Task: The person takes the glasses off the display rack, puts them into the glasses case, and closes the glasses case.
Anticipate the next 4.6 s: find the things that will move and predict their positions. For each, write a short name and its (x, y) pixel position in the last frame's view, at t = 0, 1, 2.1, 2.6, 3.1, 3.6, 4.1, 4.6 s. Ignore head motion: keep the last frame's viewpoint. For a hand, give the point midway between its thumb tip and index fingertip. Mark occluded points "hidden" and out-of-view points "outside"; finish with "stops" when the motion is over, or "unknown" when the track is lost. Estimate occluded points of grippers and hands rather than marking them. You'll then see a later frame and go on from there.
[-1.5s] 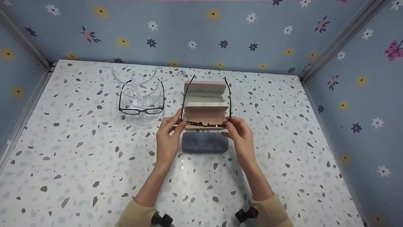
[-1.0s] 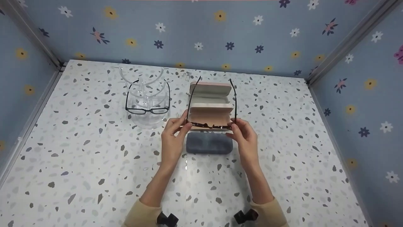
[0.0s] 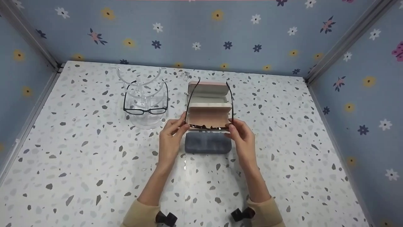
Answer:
left hand: (183, 116) (187, 117) (189, 119) (190, 120) stops

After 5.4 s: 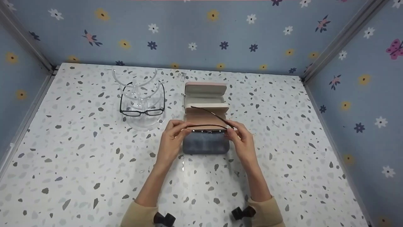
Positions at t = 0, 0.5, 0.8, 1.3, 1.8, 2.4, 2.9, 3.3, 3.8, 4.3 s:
tortoiseshell sunglasses: (208, 131) (207, 131) (208, 131) (208, 132) (207, 134) (207, 133) (209, 130) (208, 126) (208, 123) (208, 121)
left hand: (189, 124) (188, 124) (188, 124) (186, 124) (185, 124) (184, 121) (184, 118) (184, 116) (184, 113) (184, 111)

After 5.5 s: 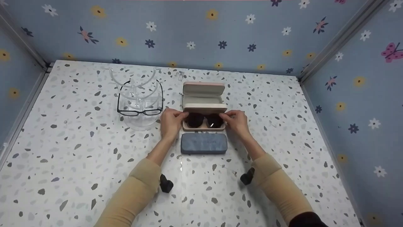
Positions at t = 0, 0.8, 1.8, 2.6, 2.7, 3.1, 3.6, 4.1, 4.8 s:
right hand: (217, 113) (217, 113) (221, 105) (218, 105) (217, 106) (217, 107) (218, 107) (220, 107) (219, 113)

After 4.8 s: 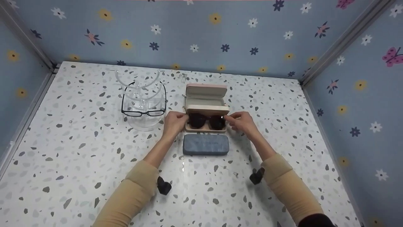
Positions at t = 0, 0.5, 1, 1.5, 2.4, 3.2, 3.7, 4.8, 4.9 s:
left hand: (183, 116) (185, 114) (185, 112) (185, 112) (184, 112) (184, 114) (184, 113) (185, 105) (186, 106)

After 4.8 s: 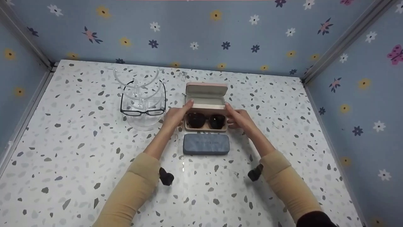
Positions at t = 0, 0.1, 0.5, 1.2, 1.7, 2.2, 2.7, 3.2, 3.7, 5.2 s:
left hand: (185, 104) (186, 105) (186, 109) (186, 115) (185, 111) unknown
right hand: (222, 106) (221, 107) (220, 108) (220, 111) (218, 114) (217, 120) (215, 119) (217, 117) (220, 106) (176, 100)

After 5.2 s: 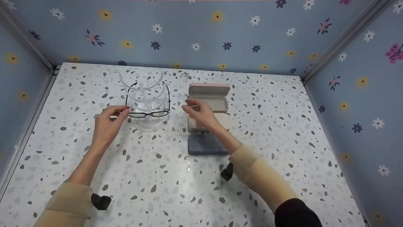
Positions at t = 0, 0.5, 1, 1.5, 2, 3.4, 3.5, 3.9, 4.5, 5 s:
black-framed clear eyeglasses: (148, 114) (148, 114) (148, 114) (148, 114) (147, 115) (175, 133) (178, 132) (188, 134) (198, 129) (204, 126)
left hand: (125, 106) (118, 101) (123, 103) (124, 104) (124, 107) (153, 132) (156, 133) (166, 133) (174, 121) (179, 115)
right hand: (180, 101) (171, 102) (165, 105) (163, 107) (163, 106) (187, 114) (190, 114) (200, 115) (214, 115) (219, 115)

